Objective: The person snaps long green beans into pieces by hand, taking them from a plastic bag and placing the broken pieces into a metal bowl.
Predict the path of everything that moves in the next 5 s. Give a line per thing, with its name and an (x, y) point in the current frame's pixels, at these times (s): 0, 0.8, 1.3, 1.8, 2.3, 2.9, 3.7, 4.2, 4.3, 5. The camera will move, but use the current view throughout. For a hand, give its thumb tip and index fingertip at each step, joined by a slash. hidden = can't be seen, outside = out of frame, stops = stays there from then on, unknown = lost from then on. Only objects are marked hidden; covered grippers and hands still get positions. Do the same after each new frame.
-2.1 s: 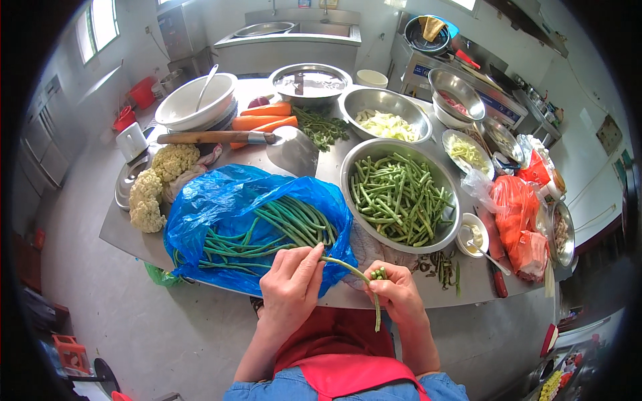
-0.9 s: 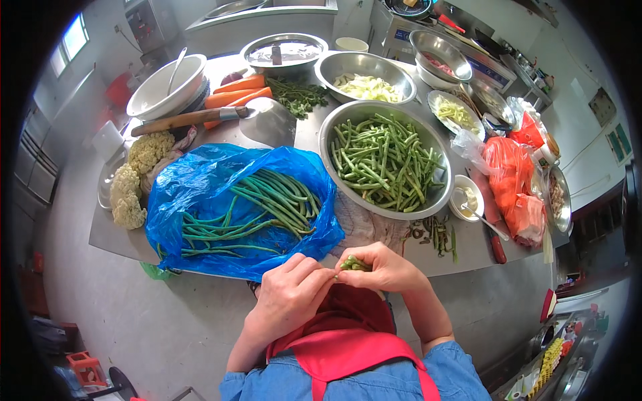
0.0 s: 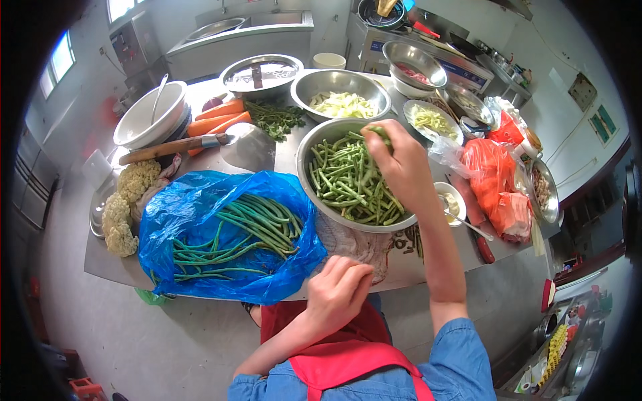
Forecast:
long green bean: hidden hidden hidden (252, 234) (265, 243) (275, 245) (289, 252) (274, 249) (277, 253) (257, 261)
left hand: (369, 276)/(371, 268) (398, 258)/(400, 251) (258, 263)/(261, 253) (259, 257)/(267, 246) (275, 246)/(281, 246) (306, 259)/(310, 257) (321, 269)/(326, 263) (311, 268)/(316, 254) (285, 258)/(292, 245) (292, 273)/(300, 270)
right hand: (378, 137)/(378, 134) (363, 159)/(363, 132) (289, 238)/(291, 230) (287, 239)/(285, 243) (312, 267)/(310, 280) (328, 292)/(328, 288) (404, 246)/(403, 229) (342, 282)/(335, 285) (349, 278)/(340, 289) (322, 264)/(318, 274)

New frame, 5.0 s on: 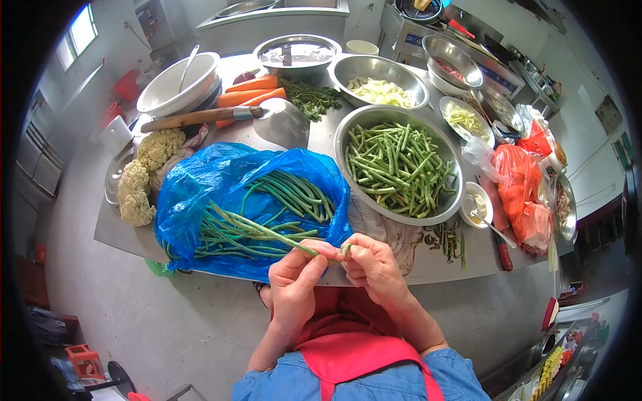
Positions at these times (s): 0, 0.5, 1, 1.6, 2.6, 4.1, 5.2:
long green bean: (286, 241) (283, 243) (291, 244) (299, 240) (325, 238) (320, 233) (350, 259)
left hand: (322, 257)/(332, 255) (302, 258)/(317, 242) (286, 243)/(296, 233) (326, 264)/(329, 241) (335, 267)/(329, 238) (352, 270)/(344, 232) (353, 271)/(357, 275)
right hand: (352, 251)/(347, 260) (356, 257)/(348, 259) (342, 259)/(334, 268) (355, 230)/(347, 239) (360, 235)/(353, 238) (354, 252)/(349, 255) (354, 252)/(347, 252)

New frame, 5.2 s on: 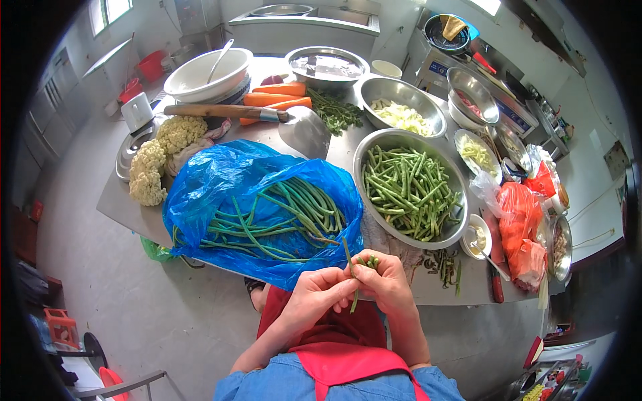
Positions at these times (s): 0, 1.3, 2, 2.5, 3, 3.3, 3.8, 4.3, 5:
long green bean: (353, 271) (456, 267) (393, 206) hidden hidden hidden hidden hidden hidden
long green bean: (254, 240) (254, 240) (249, 241) (253, 245) (270, 243) (287, 241) (312, 240) (342, 252) (321, 267)
left hand: (354, 283)/(357, 287) (407, 281)/(417, 265) (256, 239)/(251, 241) (253, 233)/(256, 237) (259, 225)/(267, 228) (285, 234)/(291, 238) (311, 243)/(319, 235) (355, 266)/(363, 258) (353, 284)/(362, 278)
right hand: (358, 264)/(351, 263) (460, 260)/(453, 257) (379, 213)/(382, 194) (334, 289)/(329, 277) (338, 276)/(326, 286) (371, 271)/(364, 276) (439, 264)/(439, 260) (380, 283)/(365, 299) (438, 268)/(418, 286)

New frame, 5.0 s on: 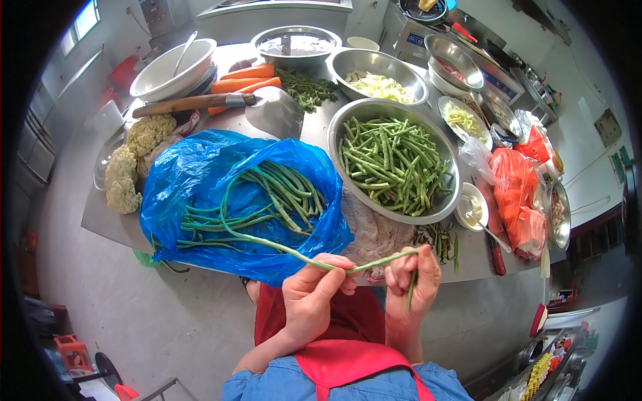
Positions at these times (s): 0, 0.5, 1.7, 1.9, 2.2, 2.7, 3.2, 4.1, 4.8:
long green bean: (301, 257) (305, 240) (279, 243) (270, 256) (278, 247) (286, 226) (319, 251) (322, 220) (320, 228)
left hand: (341, 272)/(351, 264) (331, 251)/(339, 247) (301, 249)/(312, 244) (297, 264)/(311, 263) (303, 259)/(323, 257) (282, 234)/(291, 217) (329, 264)/(339, 269) (311, 220)/(318, 206) (337, 257)/(323, 210)
right hand: (434, 247)/(413, 267) (390, 264)/(384, 262) (355, 258)/(351, 261) (413, 226)/(404, 231) (352, 247)/(340, 256) (337, 252)/(331, 258) (354, 211)/(346, 221) (348, 241)/(343, 241) (346, 237)/(337, 241)

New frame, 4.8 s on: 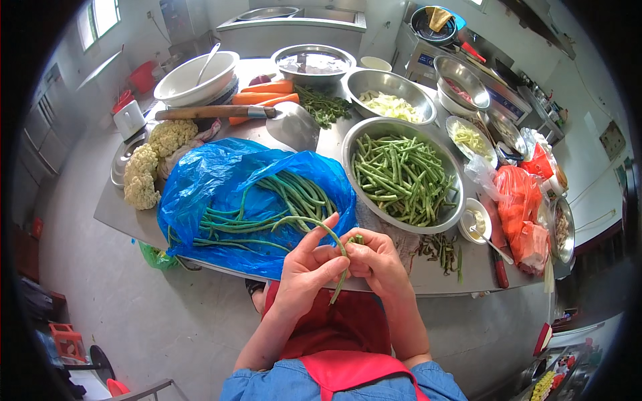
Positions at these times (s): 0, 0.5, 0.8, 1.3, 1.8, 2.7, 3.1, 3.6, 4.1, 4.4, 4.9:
blue plastic bag: (255, 206) (255, 206) (255, 206) (255, 206) (255, 206) (255, 206) (255, 206) (255, 206) (245, 207) (240, 202) (252, 190)
long green bean: (331, 234) (328, 231) (332, 234) (327, 235) (312, 255) (362, 275) (446, 150) hidden hidden hidden hidden
left hand: (345, 261)/(334, 218) (332, 243)/(333, 219) (310, 236)/(310, 225) (301, 242)/(301, 228) (286, 246)/(289, 238) (345, 279)/(350, 269) (402, 273)/(415, 256) (425, 261)/(436, 237) (196, 195)/(196, 188) (173, 155)/(175, 147) (224, 142)/(226, 153)
right hand: (354, 243)/(345, 247) (354, 241)/(349, 247) (357, 240)/(352, 247) (351, 245)/(344, 248) (397, 233)/(389, 237) (361, 258)/(354, 260) (436, 150)/(432, 149) (407, 158)/(414, 132) (309, 236)/(301, 224) (312, 227)/(304, 218) (315, 182)/(309, 159)

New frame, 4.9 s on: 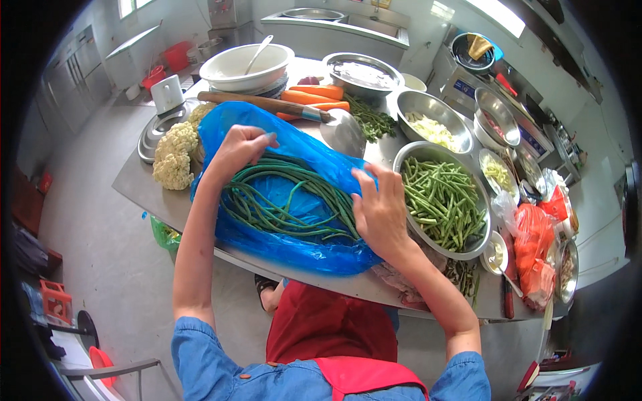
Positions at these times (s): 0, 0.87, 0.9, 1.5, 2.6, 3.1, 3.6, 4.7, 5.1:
blue plastic bag: (293, 190) (271, 205) (274, 203) (301, 205) (293, 214) (287, 212) (284, 221) stops
bunch of long green beans: (293, 200) (282, 225) (286, 220) (287, 213) (293, 217) (269, 222) (315, 215) (308, 216) (308, 216)
long green bean: hidden hidden hidden hidden hidden hidden (341, 247) (300, 228) (330, 245)
left hand: (273, 136)/(272, 147) (273, 203)/(255, 189) (280, 206)/(256, 189) (310, 234)/(323, 205) (308, 221)/(326, 206) (284, 212)/(280, 197) (316, 199)/(330, 170) (290, 246)/(283, 245) (339, 263)/(336, 262)
right hand: (362, 194)/(363, 171) (306, 206)/(296, 209) (316, 196)/(306, 200) (388, 171)/(386, 170) (357, 206)/(345, 196) (360, 201)/(361, 179) (373, 222)/(370, 184) (362, 257)/(358, 235) (372, 281)/(372, 270)

